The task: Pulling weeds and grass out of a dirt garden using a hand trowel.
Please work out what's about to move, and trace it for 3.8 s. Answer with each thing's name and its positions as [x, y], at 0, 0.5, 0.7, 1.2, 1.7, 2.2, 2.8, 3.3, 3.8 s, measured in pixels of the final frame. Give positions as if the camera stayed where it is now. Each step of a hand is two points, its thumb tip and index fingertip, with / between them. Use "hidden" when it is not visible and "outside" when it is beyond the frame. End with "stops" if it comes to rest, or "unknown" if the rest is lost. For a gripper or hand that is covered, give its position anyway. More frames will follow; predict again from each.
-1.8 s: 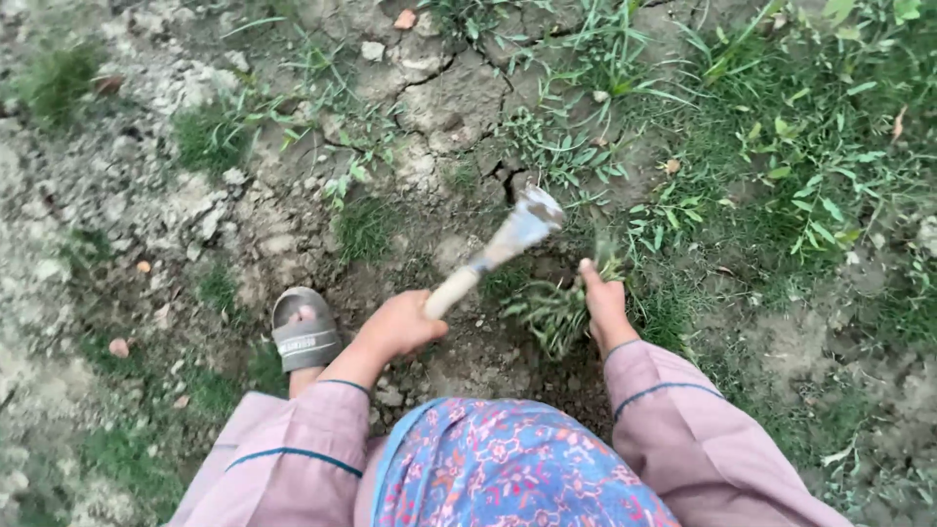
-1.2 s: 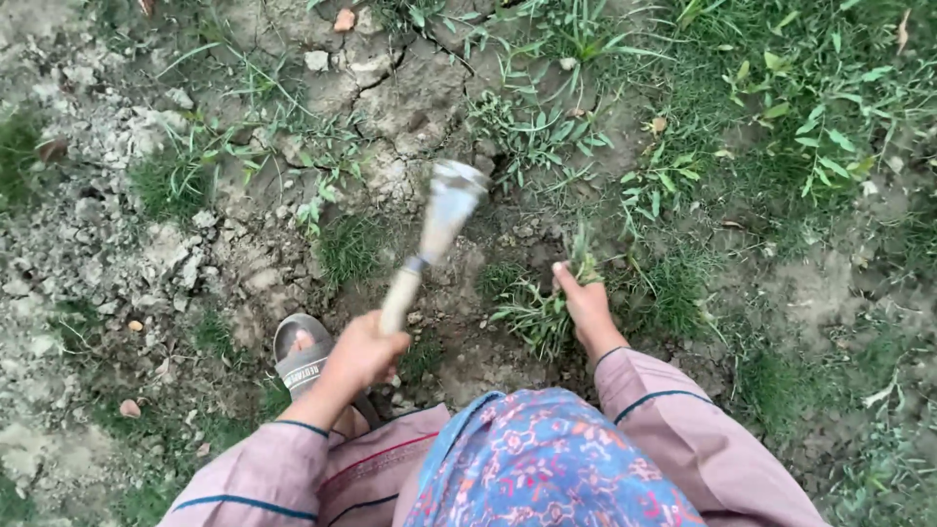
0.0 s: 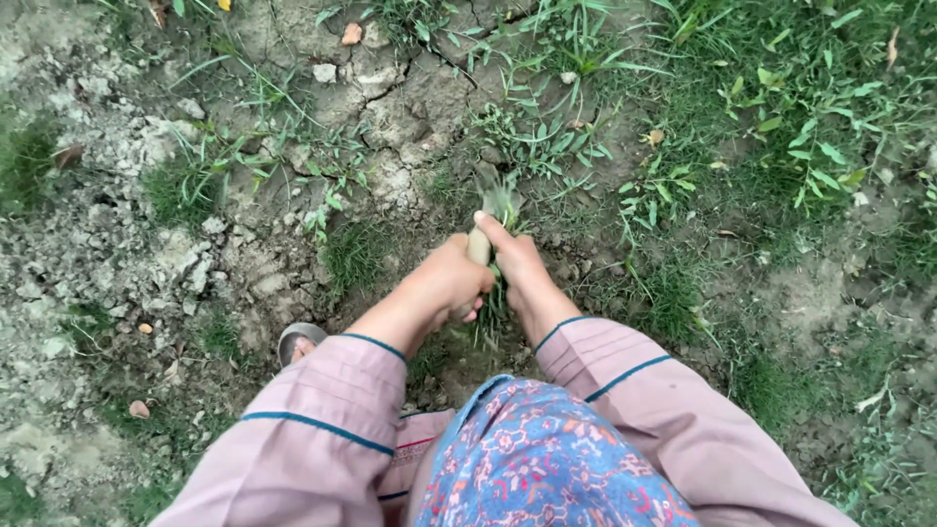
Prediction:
hand trowel with wooden handle: [485, 227] [499, 242] [500, 240] [505, 240] [508, 242] [503, 239] [503, 229] stops
bunch of green weeds and grass: [501, 263] [517, 236] [520, 234] [526, 231] [531, 227] [529, 230] [559, 206] [559, 197] [561, 192]
left hand: [490, 285]/[486, 259] [517, 293]/[500, 244] [518, 284]/[498, 245] [521, 279]/[501, 237] [522, 286]/[497, 233] [506, 295]/[490, 237] [502, 294]/[485, 236] [497, 303]/[481, 240] [498, 304]/[480, 244]
right hand: [483, 216]/[477, 239] [500, 226]/[494, 247] [501, 224]/[494, 243] [510, 226]/[503, 239] [510, 219]/[505, 240] [511, 221]/[510, 241] [536, 186]/[578, 175] [528, 171]/[581, 170] [526, 159]/[584, 168]

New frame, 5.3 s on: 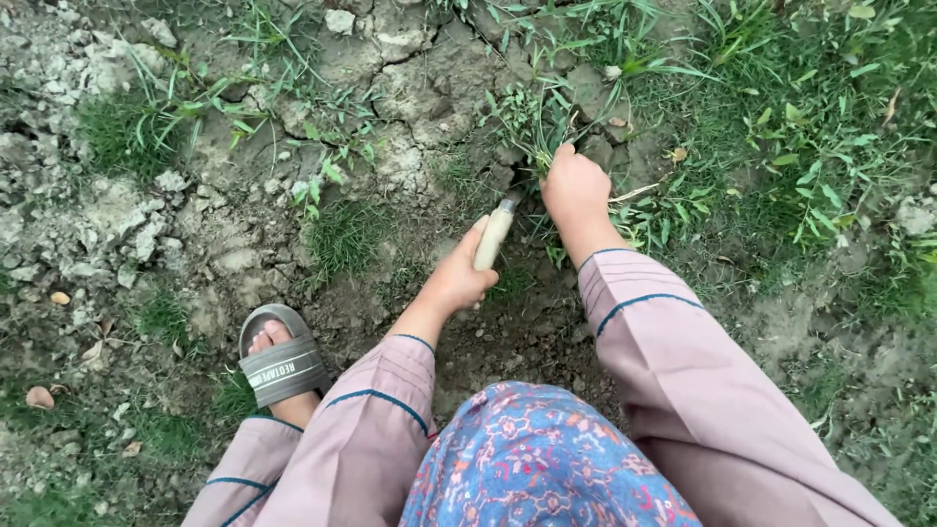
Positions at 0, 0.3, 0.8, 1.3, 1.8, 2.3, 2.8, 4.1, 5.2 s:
hand trowel with wooden handle: [507, 206] [506, 209] [505, 208] [502, 211] [502, 207] [503, 206] [500, 203] [527, 206] [524, 214]
bunch of green weeds and grass: [553, 176] [557, 176] [581, 186] [612, 192] [625, 217] [565, 224] [643, 268] [541, 190] [542, 121]
left hand: [493, 278]/[486, 216] [491, 279]/[484, 216] [489, 278]/[484, 214] [486, 279]/[483, 217] [484, 277]/[482, 214] [486, 275]/[484, 213] [483, 273]/[480, 209] [529, 265]/[515, 206] [526, 281]/[510, 229]
right hand: [544, 180]/[567, 162] [545, 182]/[572, 165] [566, 183]/[575, 172] [601, 173]/[601, 153] [633, 184]/[631, 178] [557, 179]/[591, 203] [663, 222]/[662, 225] [536, 198]/[553, 174] [529, 120]/[532, 79]

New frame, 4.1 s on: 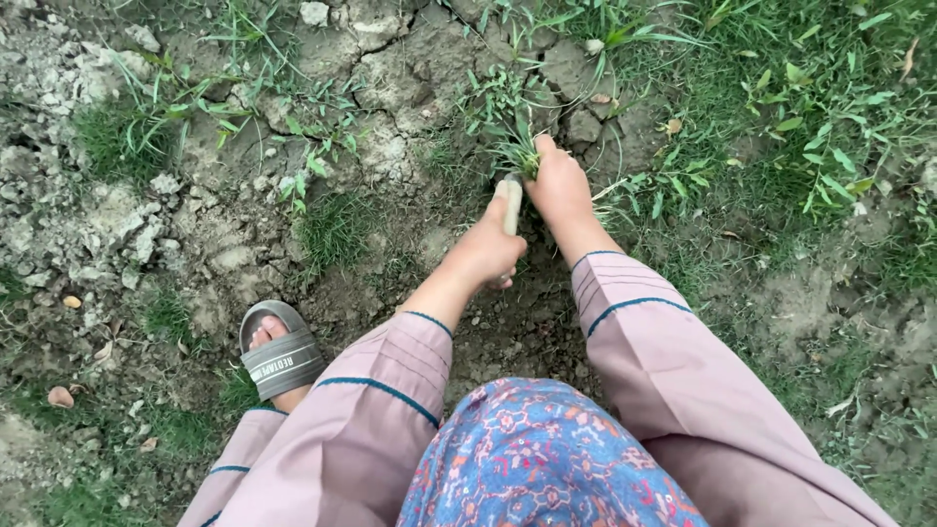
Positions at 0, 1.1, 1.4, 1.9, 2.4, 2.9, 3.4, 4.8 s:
hand trowel with wooden handle: [511, 187] [511, 196] [505, 196] [505, 200] [505, 201] [506, 198] [505, 203] [427, 177]
bunch of green weeds and grass: [530, 168] [520, 96] [515, 98] [526, 112] [532, 106] [577, 96] [496, 159] [615, 147]
left hand: [518, 248]/[500, 189] [521, 265]/[499, 213] [516, 266]/[488, 206] [518, 269]/[490, 213] [515, 272]/[489, 211] [513, 267]/[490, 211] [516, 252]/[493, 203] [418, 269]/[409, 250]
right hand: [526, 178]/[540, 150] [506, 97]/[504, 53] [509, 98]/[493, 64] [508, 118]/[488, 80] [525, 87]/[510, 77] [568, 59]/[556, 28] [500, 173]/[502, 153] [607, 115]/[611, 100]

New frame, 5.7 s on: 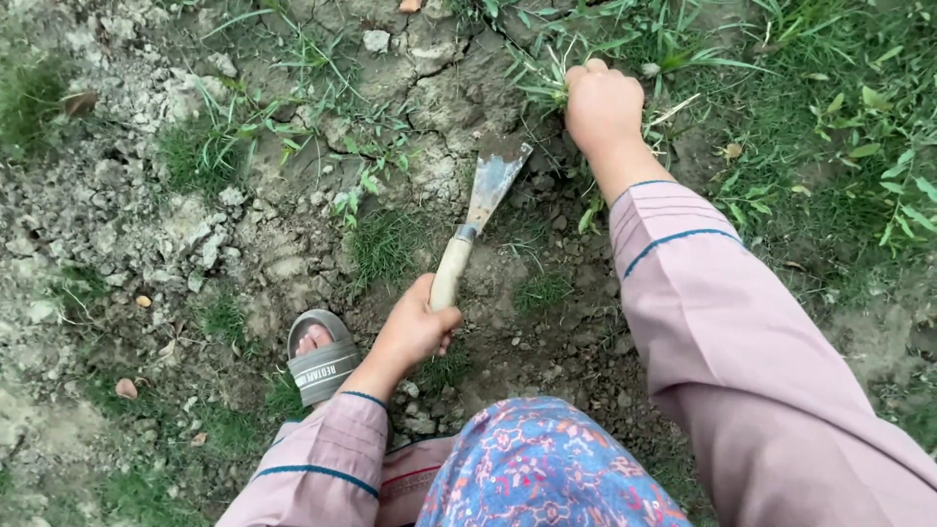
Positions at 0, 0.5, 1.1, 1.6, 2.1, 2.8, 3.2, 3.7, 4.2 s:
hand trowel with wooden handle: [468, 230] [498, 217] [595, 252] [594, 256] [611, 234] [635, 146] [606, 137] [611, 132] [614, 160]
bunch of green weeds and grass: [574, 117] [727, 162] [701, 174] [677, 170] [717, 171] [632, 238] [565, 215] [569, 199] [612, 171]
left hand: [458, 315]/[454, 293] [474, 305]/[471, 283] [556, 336]/[555, 309] [559, 334]/[549, 309] [575, 319]/[558, 295] [582, 208]/[563, 177] [573, 195]/[554, 196] [607, 192]/[591, 198] [621, 204]/[604, 204]
right hand: [585, 95]/[579, 91] [728, 126]/[740, 102] [681, 144]/[715, 133] [675, 152]/[688, 143] [712, 132]/[718, 121] [649, 188]/[640, 180] [626, 111]/[572, 137] [621, 105]/[594, 128] [618, 130]/[599, 144]

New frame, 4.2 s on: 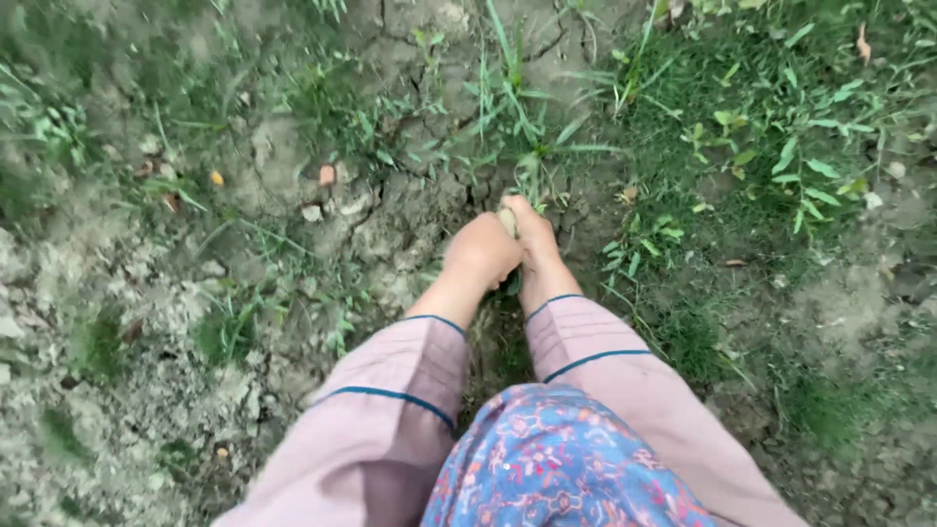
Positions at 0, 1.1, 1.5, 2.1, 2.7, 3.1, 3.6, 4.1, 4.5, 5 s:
hand trowel with wooden handle: [508, 218] [487, 208] [482, 200] [497, 199] [498, 191] [514, 176] [518, 179] [522, 177] [519, 176] [534, 169]
bunch of green weeds and grass: [520, 227] [500, 229] [492, 229] [511, 228] [557, 238] [666, 207] [607, 194] [595, 203] stops
left hand: [514, 248]/[505, 252] [492, 233]/[485, 231] [485, 227]/[482, 222] [494, 215]/[493, 202] [485, 226]/[494, 183] [482, 227]/[496, 182] [486, 228]/[500, 181] [487, 227]/[501, 179] [484, 223]/[501, 178] [501, 217]/[514, 171]
right hand: [510, 196]/[503, 210] [506, 171]/[503, 195] [507, 176]/[512, 200] [506, 179]/[526, 205] [531, 215]/[543, 214] [653, 192]/[662, 183] [600, 196]/[612, 185] [591, 187]/[601, 186] stops

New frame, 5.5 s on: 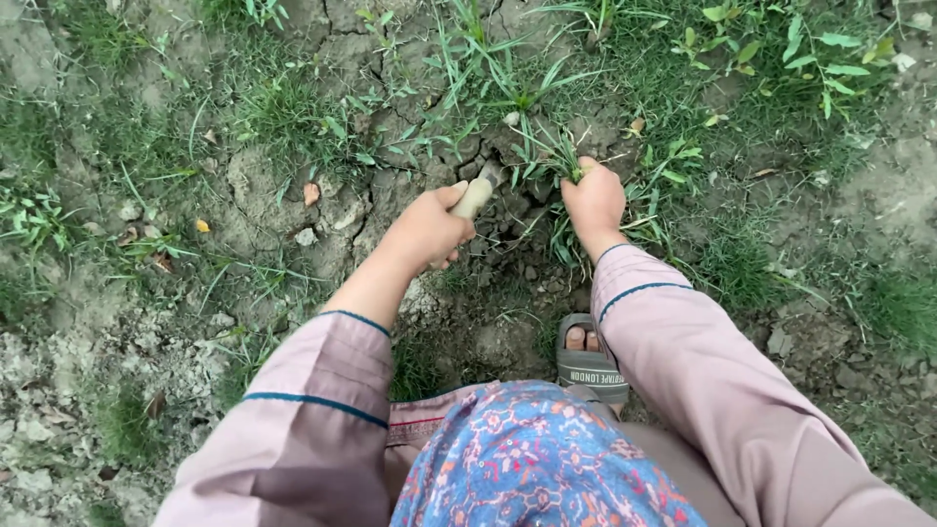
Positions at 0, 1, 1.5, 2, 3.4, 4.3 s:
hand trowel with wooden handle: [485, 181] [472, 186] [490, 202] [503, 213] stops
bunch of green weeds and grass: [567, 190] [634, 211] [618, 188] [603, 165] [554, 161] [549, 160]
left hand: [472, 234]/[474, 190] [453, 240]/[456, 190] [492, 260]/[483, 217] [506, 270]/[490, 224] [505, 274]/[489, 228] [505, 273]/[491, 239]
right hand: [562, 180]/[574, 174] [618, 184]/[624, 191] [603, 146]/[600, 141] [587, 133]/[580, 127] [554, 140]/[551, 125] [557, 147]/[551, 128]

